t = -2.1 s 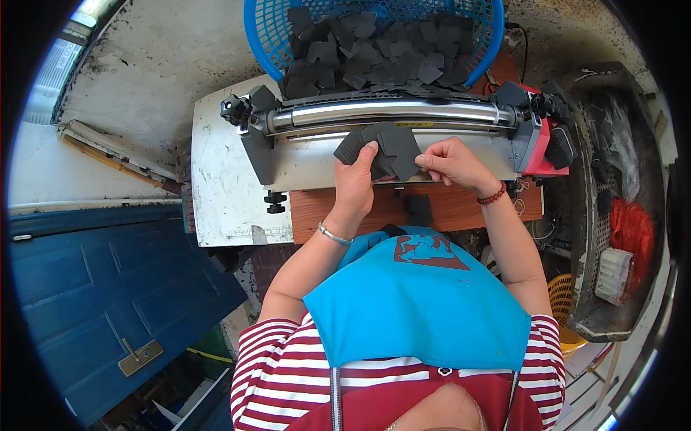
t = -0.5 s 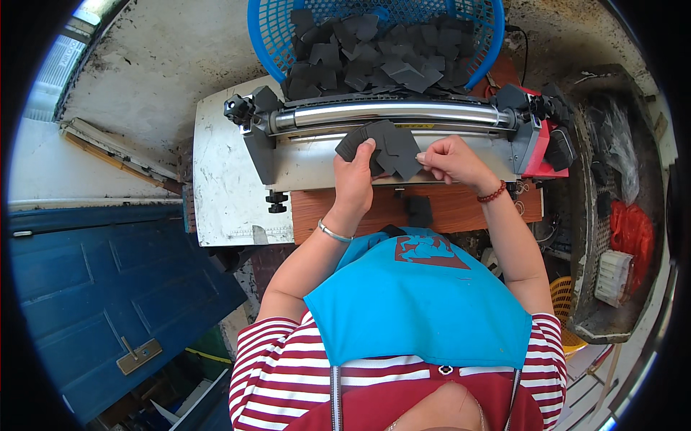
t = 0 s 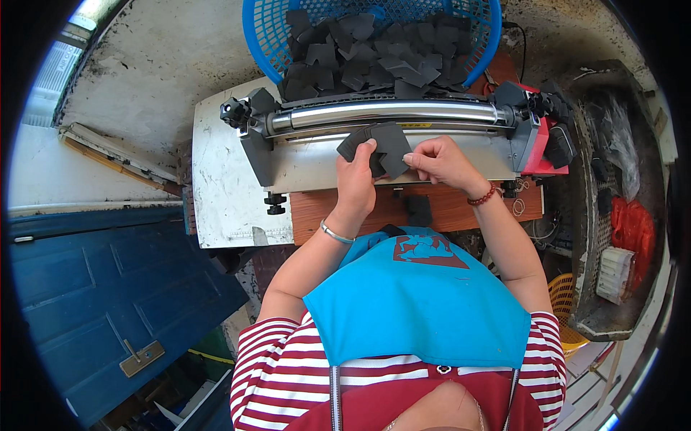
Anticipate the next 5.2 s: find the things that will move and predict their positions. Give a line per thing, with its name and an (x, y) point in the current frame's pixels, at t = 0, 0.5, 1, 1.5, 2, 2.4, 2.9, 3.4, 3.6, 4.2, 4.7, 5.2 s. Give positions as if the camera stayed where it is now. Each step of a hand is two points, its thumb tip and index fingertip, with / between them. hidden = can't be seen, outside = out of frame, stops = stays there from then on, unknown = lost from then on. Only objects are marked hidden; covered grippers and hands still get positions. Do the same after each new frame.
stack of black cut pieces: (374, 145) (370, 146) (368, 153) (408, 176) (397, 173) (381, 148) (383, 148) (373, 149) (382, 148) (377, 148) stops
notched black piece: hidden hidden hidden hidden hidden hidden hidden (419, 156) (418, 134) hidden hidden hidden
left hand: (369, 143)/(375, 135) (378, 144)/(380, 137) (374, 149)/(377, 142) (401, 194)/(403, 181) (398, 182)/(399, 170) (389, 150)/(391, 142) (392, 145)/(393, 141) (381, 140)/(385, 138) (394, 141)/(392, 140) (383, 138)/(389, 136) (384, 137)/(389, 138) (376, 139)/(380, 138)
right hand: (407, 155)/(417, 170) (427, 154)/(436, 169) (433, 158)/(439, 172) (439, 159)/(447, 172) (437, 159)/(446, 175) (413, 156)/(422, 170) (419, 145)/(431, 162) (427, 152)/(439, 169) (415, 147)/(428, 166) (423, 139)/(431, 157) (420, 150)/(425, 162) (426, 140)/(434, 155)

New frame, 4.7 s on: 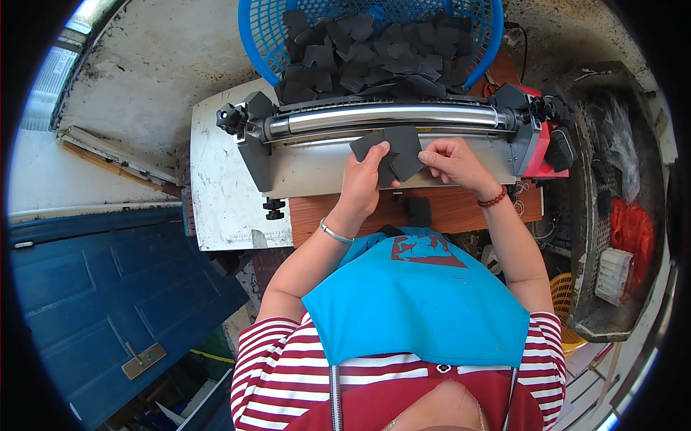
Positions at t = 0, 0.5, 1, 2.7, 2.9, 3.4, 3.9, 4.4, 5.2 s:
stack of black cut pieces: (376, 151) (376, 150) (374, 157) (402, 163) (408, 169) (413, 157) (398, 154) (398, 165) (393, 158)
notched black piece: hidden hidden hidden (425, 162) (449, 160) hidden hidden hidden hidden
left hand: (383, 142)/(388, 143) (376, 144)/(380, 142) (375, 146)/(390, 143) (396, 168)/(399, 165) (404, 177)/(403, 172) (407, 173)/(409, 161) (395, 166)/(396, 152) (394, 171)/(397, 163) (381, 164)/(390, 167)
right hand: (420, 155)/(425, 166) (426, 143)/(434, 159) (425, 144)/(437, 161) (440, 167)/(443, 187) (459, 160)/(463, 180) (437, 134)/(438, 154) (450, 149)/(452, 169) (431, 141)/(436, 163) (429, 158)/(432, 178)

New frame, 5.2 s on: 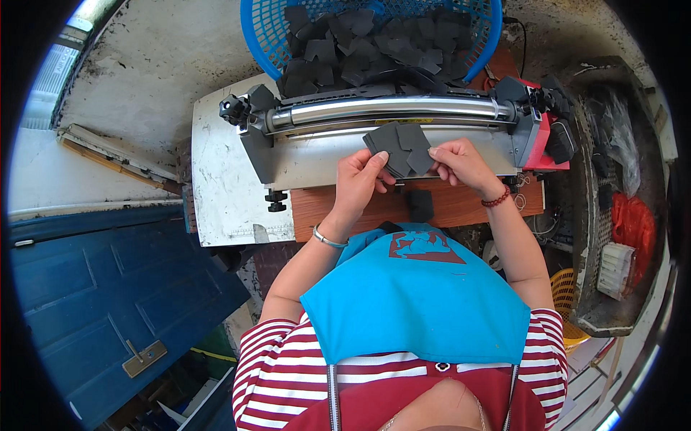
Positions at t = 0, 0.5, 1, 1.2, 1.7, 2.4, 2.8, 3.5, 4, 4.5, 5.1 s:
heap of loose black pieces: (377, 52) (377, 52) (377, 52) (377, 52) (377, 52) (395, 68) (402, 72) (419, 4) (406, 59) (406, 66) (410, 45)
left hand: (384, 155)/(392, 158) (379, 150)/(390, 156) (379, 147)/(393, 156) (375, 150)/(388, 158) (380, 151)/(395, 156) (382, 88)/(368, 66) (391, 84)/(385, 67) outside (390, 79)/(366, 82) (400, 79)/(385, 83) (412, 56)/(404, 54)
right hand: (430, 150)/(434, 169) (422, 146)/(429, 164) (414, 145)/(421, 162) (424, 146)/(431, 163) (417, 148)/(426, 167) (432, 83)/(436, 61) (421, 79)/(413, 59) (443, 2)/outside (426, 55)/(440, 51) (417, 70)/(436, 61) (417, 57)/(426, 53)

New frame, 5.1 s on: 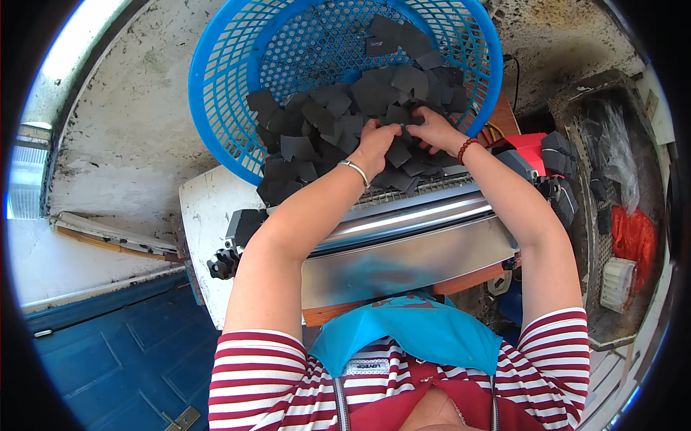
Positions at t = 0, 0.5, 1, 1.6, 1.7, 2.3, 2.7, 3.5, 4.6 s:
heap of loose black pieces: (397, 116) (430, 64) (420, 67) (407, 98) (405, 99) (389, 108) (383, 122) (385, 118) (357, 110)
left hand: (401, 129)/(391, 122) (426, 48)/(415, 46) (407, 63)/(390, 48) (390, 117)/(384, 100) (383, 116)/(374, 105) (341, 86)/(335, 82) (396, 168)/(402, 142) (401, 150)/(407, 144) (268, 83)/(253, 73)
right hand: (407, 129)/(416, 116) (447, 49)/(444, 60) (444, 58)/(449, 58) (436, 58)/(437, 37) (437, 59)/(439, 38) (441, 62)/(440, 46) (450, 116)/(446, 106) (480, 241)/(476, 231) (480, 266)/(475, 258)

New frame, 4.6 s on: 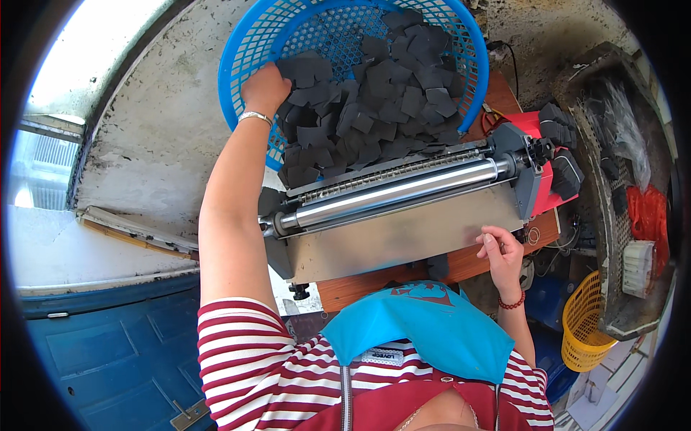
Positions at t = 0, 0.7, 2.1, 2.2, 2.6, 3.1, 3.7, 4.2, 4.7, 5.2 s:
thick stack of black cut pieces: (436, 266) (436, 266) (438, 264) (436, 264) (436, 264) (447, 266) (470, 258) (471, 278) (474, 286) (468, 275)
heap of loose black pieces: (362, 102) (368, 104) (398, 214) stops
left hand: (282, 83)/(269, 76) (311, 124)/(310, 118) (424, 303)/(431, 295) (424, 317)/(430, 310) (427, 283)/(422, 263) (422, 279)/(424, 267) (425, 278)/(428, 269) (458, 274)/(460, 263) (472, 274)/(465, 270) (469, 270)/(462, 263)
right hand: (487, 237)/(482, 230) (477, 272)/(473, 266) (438, 272)/(450, 256) (436, 272)/(448, 256) (436, 271)/(445, 256) (453, 269)/(452, 261) (469, 262)/(480, 250) (468, 282)/(472, 268) (485, 285)/(471, 278) (479, 276)/(471, 269)

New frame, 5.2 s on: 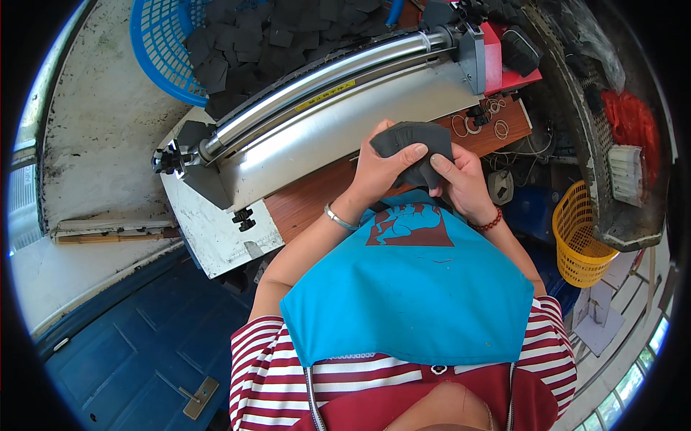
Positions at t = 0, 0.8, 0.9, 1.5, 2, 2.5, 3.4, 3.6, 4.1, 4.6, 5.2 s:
thick stack of black cut pieces: (415, 149) (403, 135) (402, 135) (378, 126) (348, 135) (298, 149) (286, 147) (290, 143) stops
notched black piece: hidden hidden hidden hidden (377, 130) (359, 122) hidden hidden hidden hidden hidden
left hand: (420, 149)/(411, 144) (419, 129)/(422, 125) (415, 132)/(418, 126) (380, 118)/(384, 109) (347, 129)/(349, 122) (296, 145)/(294, 134) (282, 147)/(281, 133) (285, 143)/(283, 128) (285, 141)/(283, 125) stops
right hand: (434, 156)/(423, 151) (435, 136)/(419, 140) (435, 134)/(417, 140) (417, 141)/(419, 123) (400, 135)/(398, 129) (375, 113)/(377, 111) (352, 109)/(369, 119) (330, 116)/(345, 126) (354, 106)/(372, 118) (353, 113)/(371, 123) (350, 113)/(370, 125)

